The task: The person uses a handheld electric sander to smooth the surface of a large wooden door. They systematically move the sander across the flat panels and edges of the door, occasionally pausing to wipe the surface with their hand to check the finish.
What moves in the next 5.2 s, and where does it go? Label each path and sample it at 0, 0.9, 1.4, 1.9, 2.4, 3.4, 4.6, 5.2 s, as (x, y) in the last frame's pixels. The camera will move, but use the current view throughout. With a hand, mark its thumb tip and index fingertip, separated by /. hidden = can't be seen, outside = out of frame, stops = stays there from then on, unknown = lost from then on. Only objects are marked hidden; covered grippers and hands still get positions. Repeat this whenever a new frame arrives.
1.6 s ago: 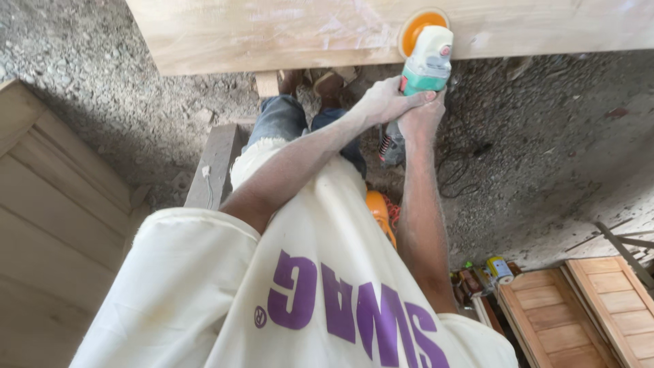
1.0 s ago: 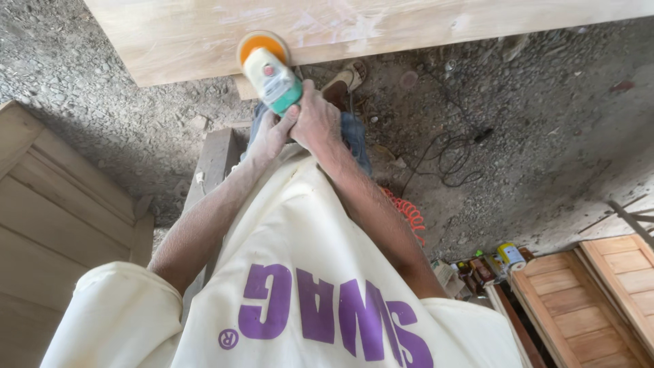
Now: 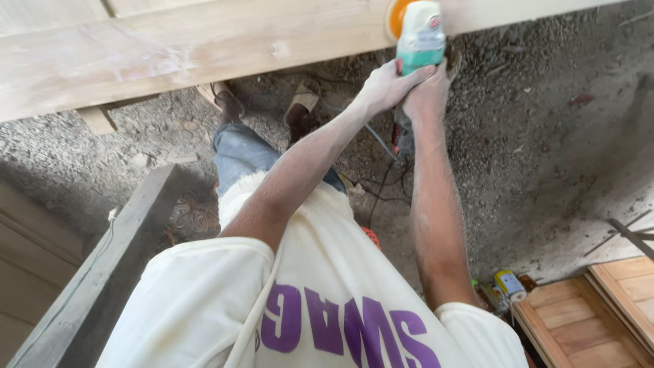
teal and white electric sander with orange disc: (421, 47) (216, 54) (322, 39) (164, 54) (359, 25) (504, 2) (261, 18) (250, 35)
left hand: (431, 70)/(413, 70) (232, 82)/(243, 78) (322, 66)/(318, 71) (182, 81)/(203, 85) (332, 71)/(315, 62) (472, 60)/(459, 47) (272, 43)/(279, 50) (267, 54)/(276, 57)
right hand: (406, 62)/(431, 54) (239, 84)/(252, 71) (298, 63)/(332, 48) (182, 83)/(205, 89) (340, 58)/(358, 8) (473, 24)/outside (261, 54)/(287, 32) (264, 66)/(284, 48)

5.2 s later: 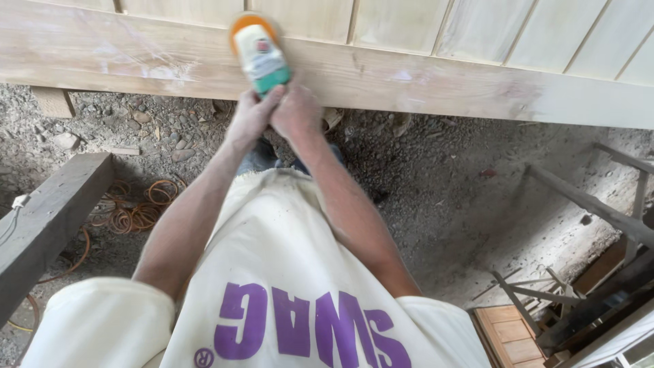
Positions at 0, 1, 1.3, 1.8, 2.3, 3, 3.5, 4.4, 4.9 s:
teal and white electric sander with orange disc: (266, 66) (509, 106) (543, 111) (512, 118) (552, 125) (410, 111) (428, 114) (454, 123) (474, 128)
left hand: (282, 89)/(283, 90) (519, 126)/(492, 128) (542, 130)/(513, 128) (371, 84)/(345, 44) (467, 148)/(468, 104) (425, 132)/(406, 127) (442, 133)/(425, 132) (467, 141)/(450, 138) (481, 145)/(458, 145)
right hand: (270, 94)/(291, 84) (498, 117)/(515, 111) (521, 122)/(538, 117) (493, 137)/(512, 127) (526, 140)/(540, 131) (400, 129)/(416, 121) (417, 129)/(433, 124) (442, 134)/(457, 133) (461, 136)/(465, 136)

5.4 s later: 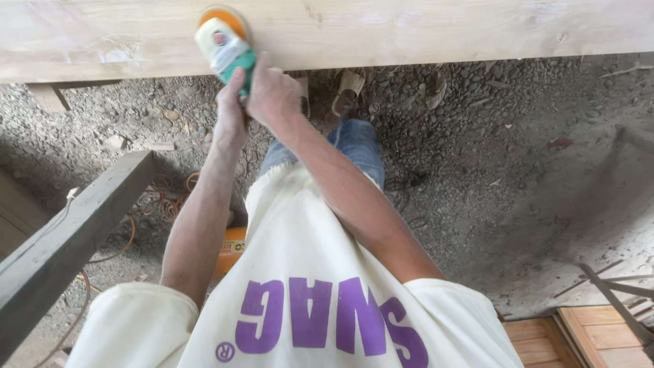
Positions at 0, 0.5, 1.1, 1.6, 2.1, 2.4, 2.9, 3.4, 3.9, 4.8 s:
teal and white electric sander with orange disc: (231, 56) (298, 26) (189, 45) (378, 48) (602, 60) (602, 40) (626, 39) (650, 34) (556, 38) outside
left hand: (238, 71)/(254, 72) (306, 47)/(314, 54) (194, 62)/(222, 64) (229, 75)/(201, 58) (268, 45)/(226, 25) (456, 38)/outside (463, 27)/outside (460, 28)/outside (442, 43)/(401, 7) outside/(651, 3)
right hand: (244, 90)/(262, 73) (295, 53)/(321, 47) (212, 69)/(228, 57) (362, 85)/(395, 68) (565, 82)/(584, 64) (571, 75)/(603, 50) (595, 79)/(629, 57) (610, 68)/(645, 47) (532, 74)/(568, 51) outside

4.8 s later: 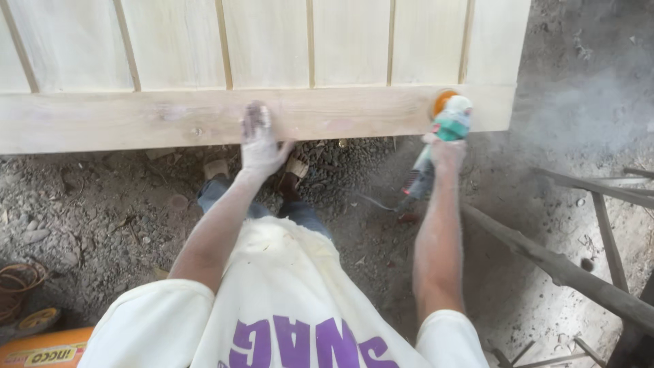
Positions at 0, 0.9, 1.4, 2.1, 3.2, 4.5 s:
teal and white electric sander with orange disc: (452, 121) (192, 136) (297, 143) (278, 135) (150, 128) (298, 119)
left hand: (294, 139)/(261, 104) (202, 147)/(216, 148) (306, 159)/(307, 158) (287, 149)/(290, 151) (153, 140)/(173, 144) (305, 132)/(307, 138)
right hand: (427, 137)/(437, 130) (209, 149)/(223, 144) (292, 162)/(315, 150) (282, 153)/(301, 141) (162, 146)/(182, 140) (291, 137)/(314, 126)

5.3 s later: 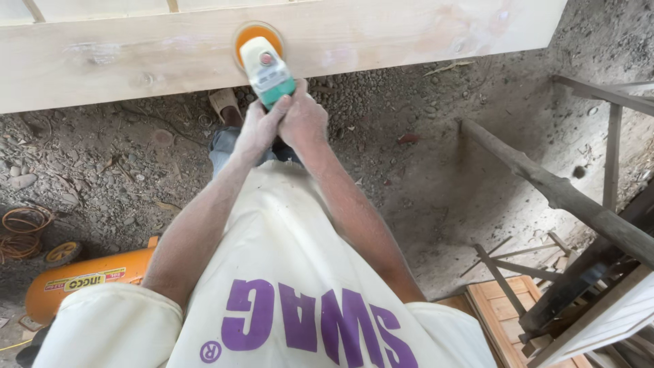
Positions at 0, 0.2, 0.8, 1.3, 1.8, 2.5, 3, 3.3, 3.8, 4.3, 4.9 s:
teal and white electric sander with orange disc: (271, 79) (334, 77) (446, 62) (368, 80) (267, 90) (430, 64) (534, 52) (508, 50) (539, 39) (496, 32) (518, 11)
left hand: (287, 99)/(288, 97) (349, 98)/(341, 96) (455, 85)/(428, 85) (380, 103)/(369, 97) (279, 114)/(283, 110) (444, 87)/(428, 82) (552, 73)/(521, 74) (520, 73)/(499, 70) (557, 61)/(532, 59) (520, 52)/(501, 51) (548, 31)/(523, 31)
right hand: (280, 105)/(294, 90) (335, 97)/(352, 89) (424, 73)/(442, 69) (359, 99)/(376, 93) (272, 114)/(289, 104) (419, 78)/(436, 74) (512, 68)/(533, 61) (493, 71)/(509, 64) (525, 57)/(542, 51) (490, 57)/(506, 46) (506, 39)/(527, 23)

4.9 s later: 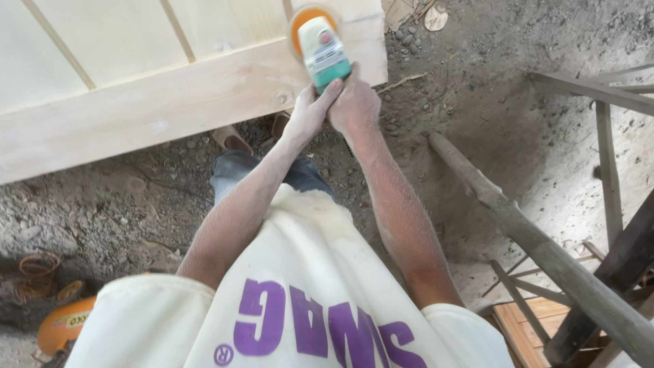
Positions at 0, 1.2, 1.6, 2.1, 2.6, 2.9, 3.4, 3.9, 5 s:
teal and white electric sander with orange disc: (326, 58) (322, 92) (341, 16) (351, 18) (274, 126) (319, 79) (342, 54) (328, 82) (358, 96)
left hand: (338, 81)/(340, 76) (338, 111)/(339, 102) (353, 37)/(356, 40) (359, 32)/(363, 41) (292, 145)/(298, 135) (331, 101)/(334, 97) (343, 80)/(341, 76) (335, 110)/(337, 104) (359, 123)/(355, 119)
right hand: (334, 84)/(359, 63) (338, 113)/(350, 92) (357, 37)/(370, 17) (358, 30)/(380, 10) (293, 143)/(301, 127) (334, 101)/(353, 73) (335, 78)/(354, 70) (337, 106)/(359, 88) (353, 119)/(372, 111)

